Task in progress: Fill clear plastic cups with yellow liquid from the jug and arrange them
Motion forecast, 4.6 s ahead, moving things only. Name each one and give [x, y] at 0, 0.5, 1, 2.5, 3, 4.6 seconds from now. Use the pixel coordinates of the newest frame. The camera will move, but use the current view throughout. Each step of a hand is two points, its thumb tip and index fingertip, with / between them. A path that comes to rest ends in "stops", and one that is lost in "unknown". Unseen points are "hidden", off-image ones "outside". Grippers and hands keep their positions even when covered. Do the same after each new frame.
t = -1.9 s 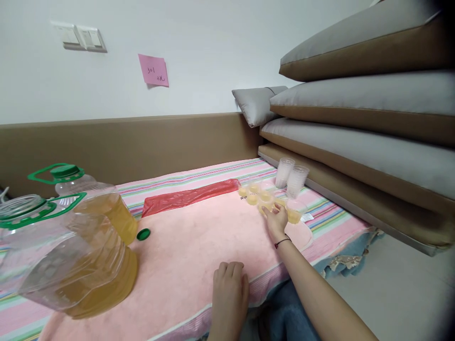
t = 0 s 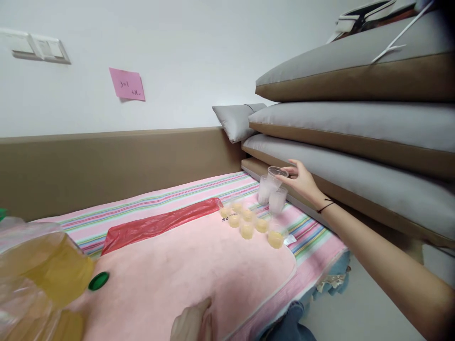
clear plastic cup: [276, 180] [199, 286] [205, 292] [202, 301] stops
uncapped clear jug with green handle: [28, 311] [28, 311] [28, 311] [28, 324] [65, 315] outside
right hand: [275, 177]/[286, 161] [202, 291]/[207, 245] [201, 310]/[204, 258] outside outside/[6, 334] outside/[263, 334]

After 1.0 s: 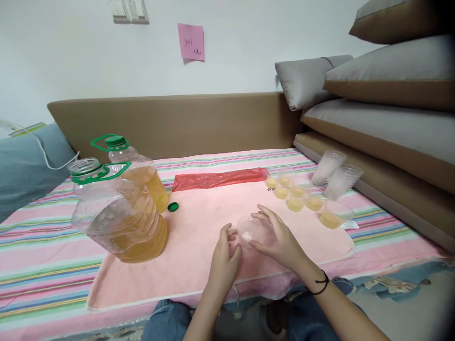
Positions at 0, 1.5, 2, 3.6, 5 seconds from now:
uncapped clear jug with green handle: [121, 216] [142, 213] [157, 217] [318, 299] outside
left hand: [238, 246]/[235, 227] [135, 255]/[110, 254] [103, 264]/[104, 253] outside/[288, 277] outside/[309, 277]
right hand: [251, 242]/[257, 206] [176, 246]/[175, 248] [117, 255]/[136, 210] outside/[324, 271] [377, 340]/[348, 265]

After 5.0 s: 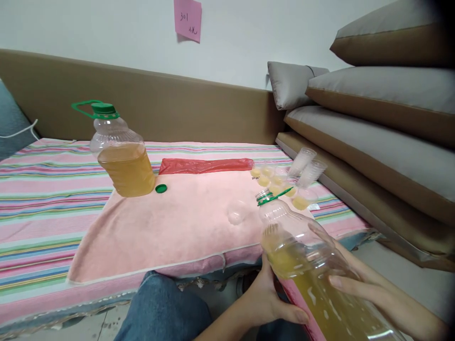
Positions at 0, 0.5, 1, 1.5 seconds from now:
left hand: [311, 327]/[284, 238] [286, 284]/[285, 252] [282, 283]/[290, 259] [281, 281]/[297, 264]
right hand: [326, 268]/[312, 227] [315, 261]/[302, 220] [310, 260]/[295, 221] [304, 256]/[292, 216]

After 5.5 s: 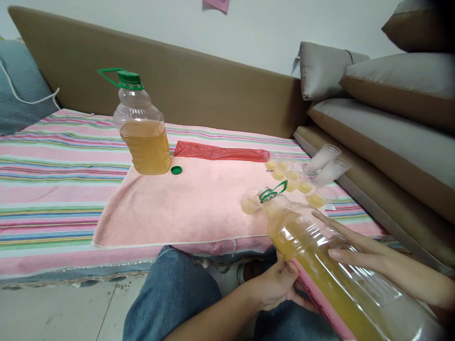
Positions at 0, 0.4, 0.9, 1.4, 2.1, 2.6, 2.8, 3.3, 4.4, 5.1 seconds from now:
uncapped clear jug with green handle: [334, 267] [334, 267] [332, 265] [330, 264] [266, 242] [171, 178] [145, 171] [136, 173] [142, 160] [142, 160]
left hand: [291, 264]/[319, 260] [290, 265]/[318, 258] [291, 258]/[313, 253] [288, 257]/[306, 249] [236, 273]/[239, 203] [111, 214]/[115, 203] [94, 221]/[96, 213] [113, 213]/[112, 209] [230, 211]/[231, 196] [215, 217]/[226, 212]

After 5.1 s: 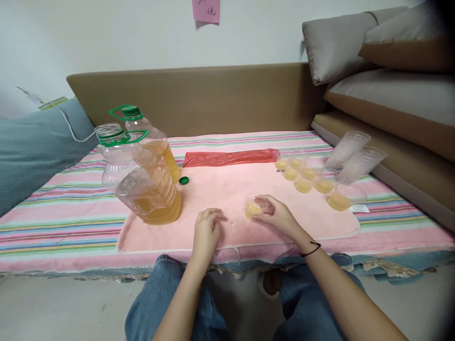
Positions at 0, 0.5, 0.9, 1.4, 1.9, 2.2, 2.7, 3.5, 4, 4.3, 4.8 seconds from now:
left hand: [215, 225]/[226, 219] [218, 231]/[231, 229] [224, 231]/[235, 228] [235, 238]/[232, 229] [237, 231]/[235, 225] [236, 231]/[235, 225] [236, 231]/[234, 224] [236, 232]/[235, 223] [219, 229]/[226, 224] [219, 229]/[225, 225] [218, 229]/[225, 228]

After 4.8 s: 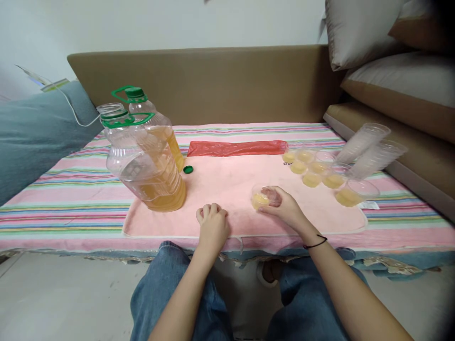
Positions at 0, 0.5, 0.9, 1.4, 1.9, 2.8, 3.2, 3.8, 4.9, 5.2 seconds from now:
clear plastic cup: [262, 198] [261, 197] [252, 204] [249, 207] [250, 207] [253, 204] stops
left hand: [222, 218]/[228, 218] [224, 218]/[231, 214] [251, 220]/[240, 198] [249, 219]/[241, 199] [247, 221]/[242, 199] [254, 221]/[243, 197] [246, 212]/[243, 197] [248, 214]/[246, 199] stops
right hand: [259, 207]/[263, 191] [256, 207]/[260, 191] [248, 215]/[253, 195] [244, 220]/[248, 196] [245, 221]/[248, 194] [248, 216]/[251, 195] [250, 218]/[252, 195] stops

